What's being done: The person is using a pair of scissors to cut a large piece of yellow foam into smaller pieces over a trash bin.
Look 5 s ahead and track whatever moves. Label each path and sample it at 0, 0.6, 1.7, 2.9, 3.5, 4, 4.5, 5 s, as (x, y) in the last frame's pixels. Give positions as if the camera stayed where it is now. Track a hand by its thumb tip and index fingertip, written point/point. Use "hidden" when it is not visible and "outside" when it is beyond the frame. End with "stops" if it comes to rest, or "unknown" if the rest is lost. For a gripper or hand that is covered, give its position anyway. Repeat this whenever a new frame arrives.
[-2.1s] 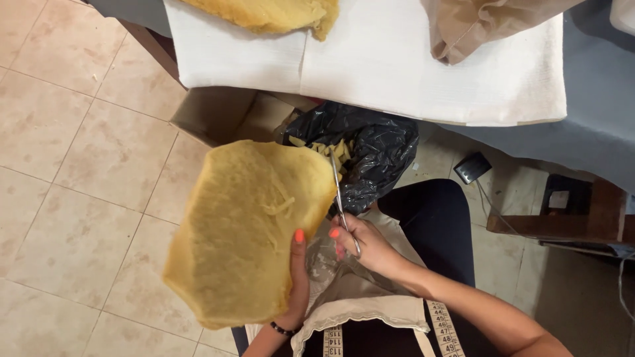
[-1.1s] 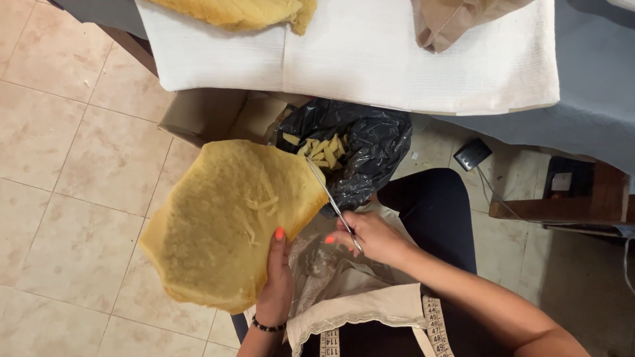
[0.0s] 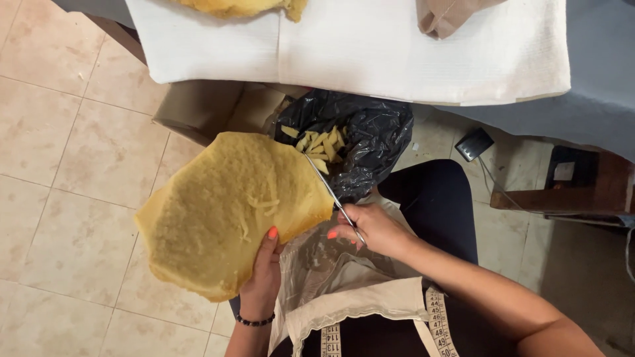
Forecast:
yellow foam sheet: (230, 213) (224, 216) (224, 216) (230, 214) (244, 219) (236, 212) (249, 217) (247, 209)
left hand: (273, 232)/(256, 213) (270, 235)/(258, 217) (280, 222)/(272, 205) (284, 223)/(279, 205) (285, 240)/(267, 217) (279, 232)/(271, 212) (286, 243)/(280, 242) (282, 238)/(269, 214)
right hand: (330, 231)/(346, 230) (342, 248)/(354, 234) (319, 236)/(334, 231) (319, 225)/(328, 233) (333, 242)/(336, 214) (331, 226)/(334, 228) (335, 237)/(345, 225) (339, 231)/(345, 224)

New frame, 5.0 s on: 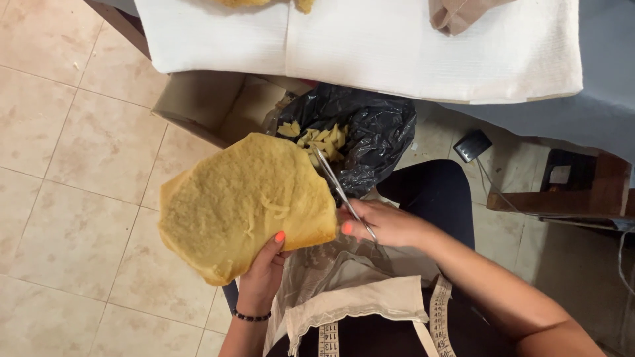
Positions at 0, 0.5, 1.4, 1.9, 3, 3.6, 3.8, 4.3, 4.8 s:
yellow foam sheet: (246, 206) (262, 210) (272, 212) (269, 205) (276, 210) (278, 207) (275, 204) (226, 232) (426, 215)
metal scissors: (343, 196) (336, 196) (338, 195) (347, 192) (353, 193) (339, 194) (337, 187) (371, 210) (505, 222)
left hand: (281, 236)/(268, 212) (293, 243)/(287, 220) (295, 245)/(290, 221) (288, 242)/(287, 234) (290, 244)/(279, 238) (286, 243)/(276, 244) (283, 240)/(272, 244) (269, 263)/(253, 236) (288, 194)/(317, 172)
right hand: (339, 230)/(344, 223) (330, 227)/(340, 230) (333, 225)/(339, 225) (344, 222)/(351, 223) (348, 224)/(359, 222) (331, 220)/(343, 223) (330, 211)/(346, 220) (361, 254)/(351, 232) (470, 239)/(461, 218)

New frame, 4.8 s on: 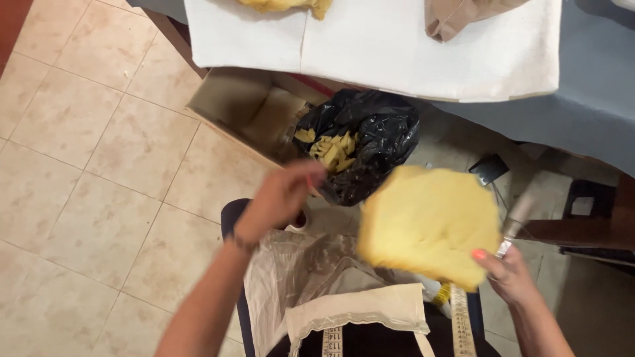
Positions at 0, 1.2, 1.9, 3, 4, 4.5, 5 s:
yellow foam sheet: (431, 225) (447, 200) (438, 194) (448, 192) (416, 190) (372, 211) (237, 205)
metal scissors: (510, 236) (497, 228) (494, 225) (499, 222) (475, 207) (442, 209) (385, 182)
black plastic trash bag: (357, 144) (346, 149) (326, 145) (319, 152) (306, 141) (313, 131) (313, 131)
left hand: (297, 187)/(325, 169) (271, 127)/(277, 125) (205, 122)/(213, 124) (342, 205)/(348, 188) (322, 181)/(313, 152) (272, 208)/(304, 194) (220, 254)/(210, 219)
right hand: (473, 251)/(466, 230) (470, 243)/(456, 227) (466, 229)/(460, 215) (475, 233)/(458, 220) (445, 223)/(438, 213) (419, 233)/(413, 221) (369, 223)/(356, 215)

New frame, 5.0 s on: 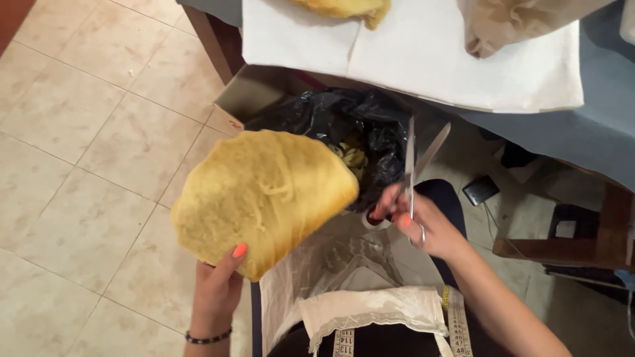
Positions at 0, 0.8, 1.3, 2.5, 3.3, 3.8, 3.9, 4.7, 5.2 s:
yellow foam sheet: (260, 200) (269, 186) (265, 183) (280, 197) (287, 200) (290, 196) (286, 196) (295, 195) (288, 195)
metal scissors: (412, 183) (352, 189) (369, 191) (364, 199) (372, 202) (365, 189) (369, 187) (368, 187) (373, 198)
left hand: (242, 248)/(231, 214) (274, 230)/(262, 213) (267, 227)/(260, 210) (274, 240)/(259, 211) (276, 237)/(268, 211) (279, 232)/(269, 206) (275, 232)/(267, 207) (280, 229)/(275, 213) (274, 231)/(268, 206)
right hand: (399, 221)/(379, 216) (339, 214)/(347, 223) (369, 217)/(369, 225) (362, 236)/(374, 230) (375, 232)/(381, 228) (358, 217)/(366, 218) (366, 216)/(377, 216) (362, 214)/(368, 217) (373, 233)/(387, 218)

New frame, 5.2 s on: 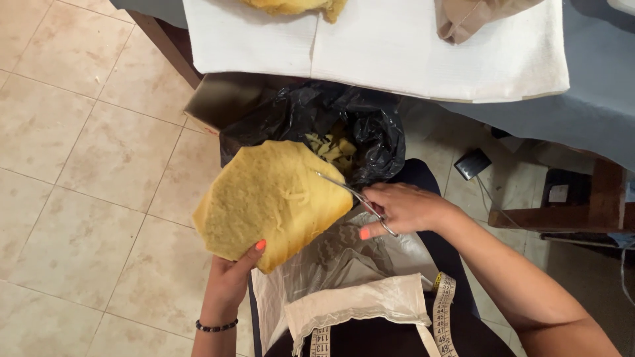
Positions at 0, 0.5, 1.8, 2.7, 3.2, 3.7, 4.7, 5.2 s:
yellow foam sheet: (271, 203) (264, 194) (261, 193) (271, 199) (267, 194) (284, 207) (292, 211) (291, 212)
metal scissors: (359, 197) (353, 187) (349, 204) (360, 200) (347, 190) (355, 196) (354, 194) (375, 190)
left hand: (260, 244)/(251, 217) (258, 236)/(252, 218) (270, 237)/(254, 215) (271, 242)/(258, 223) (274, 239)/(261, 217) (280, 250)/(272, 235) (284, 249)/(279, 223) (278, 247)/(274, 218)
right hand: (362, 236)/(376, 215) (349, 216)/(364, 215) (345, 235)/(355, 227) (360, 237)/(369, 221) (340, 220)/(354, 220) (353, 235)/(362, 218) (349, 226)/(360, 225) (373, 224)/(386, 209)

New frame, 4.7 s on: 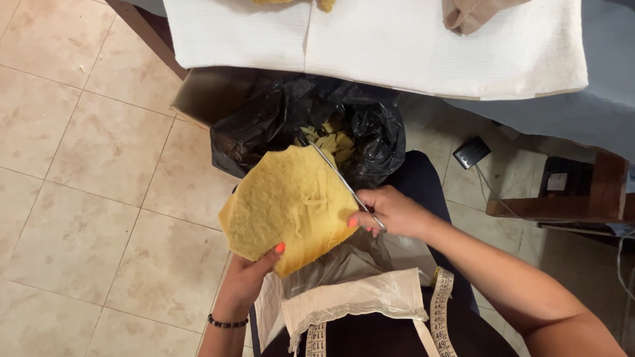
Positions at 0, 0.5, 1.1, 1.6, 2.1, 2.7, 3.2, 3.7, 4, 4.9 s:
yellow foam sheet: (288, 208) (286, 210) (293, 207) (293, 210) (296, 210) (296, 206) (271, 198) (298, 174) (294, 177) (264, 196)
metal scissors: (351, 190) (373, 187) (356, 183) (368, 188) (357, 181) (356, 180) (380, 180) (379, 161) (376, 160) (358, 191)
left hand: (280, 248)/(274, 221) (274, 247)/(268, 216) (275, 236)/(273, 212) (261, 232)/(269, 209) (268, 229)/(275, 214) (270, 218)/(278, 204) (246, 232)/(241, 208) (300, 221)/(319, 211) (236, 238)/(232, 193) (281, 225)/(277, 207)
right hand: (347, 224)/(358, 222) (371, 222)/(385, 205) (350, 214)/(368, 210) (371, 228)/(381, 205) (357, 213)/(374, 208) (359, 221)/(374, 205) (379, 213)/(378, 206) (344, 195)/(348, 196) (353, 194)/(360, 192) (352, 228)/(356, 221)

